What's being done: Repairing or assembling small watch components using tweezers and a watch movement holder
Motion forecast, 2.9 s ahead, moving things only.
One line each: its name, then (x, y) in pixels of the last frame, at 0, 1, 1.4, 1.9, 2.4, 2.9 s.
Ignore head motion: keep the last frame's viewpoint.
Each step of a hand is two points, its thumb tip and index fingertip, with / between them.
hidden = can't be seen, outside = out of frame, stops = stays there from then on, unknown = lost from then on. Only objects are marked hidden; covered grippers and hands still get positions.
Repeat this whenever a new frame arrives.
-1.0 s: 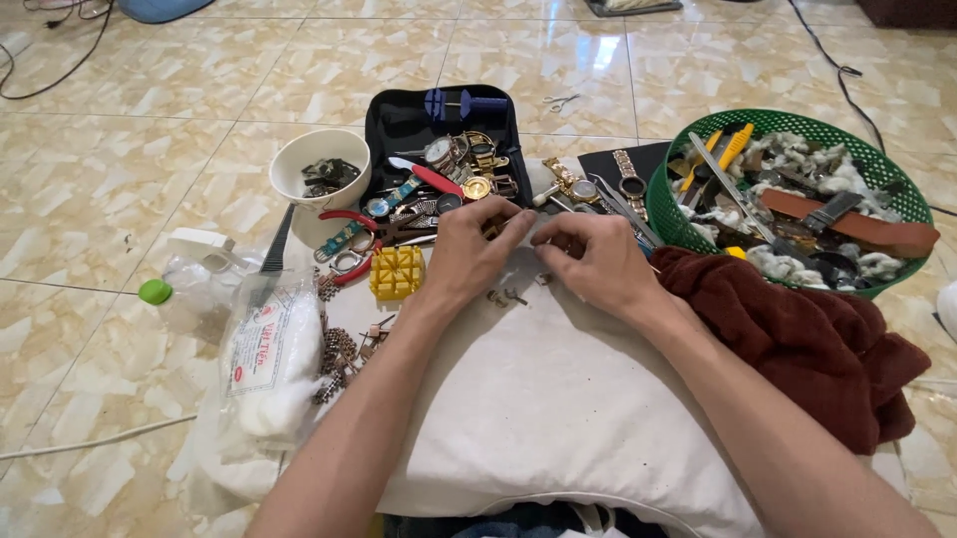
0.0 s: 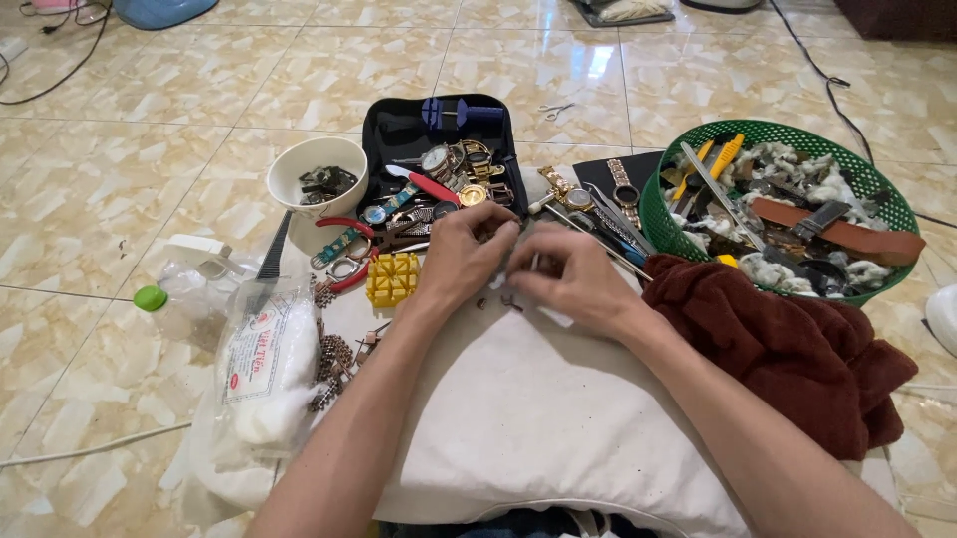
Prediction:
small metal watch piece: (492, 232) (510, 239) (509, 239) (515, 244) (502, 240) (511, 245)
left hand: (510, 232)/(517, 224) (525, 243)/(528, 235) (525, 243)/(531, 230) (531, 245)/(531, 240) (519, 241)/(518, 240) (529, 248)/(527, 242)
right hand: (514, 287)/(507, 274) (542, 240)/(532, 227) (546, 243)/(532, 228) (564, 262)/(549, 264) (556, 288)/(550, 283) (553, 236)/(549, 222)

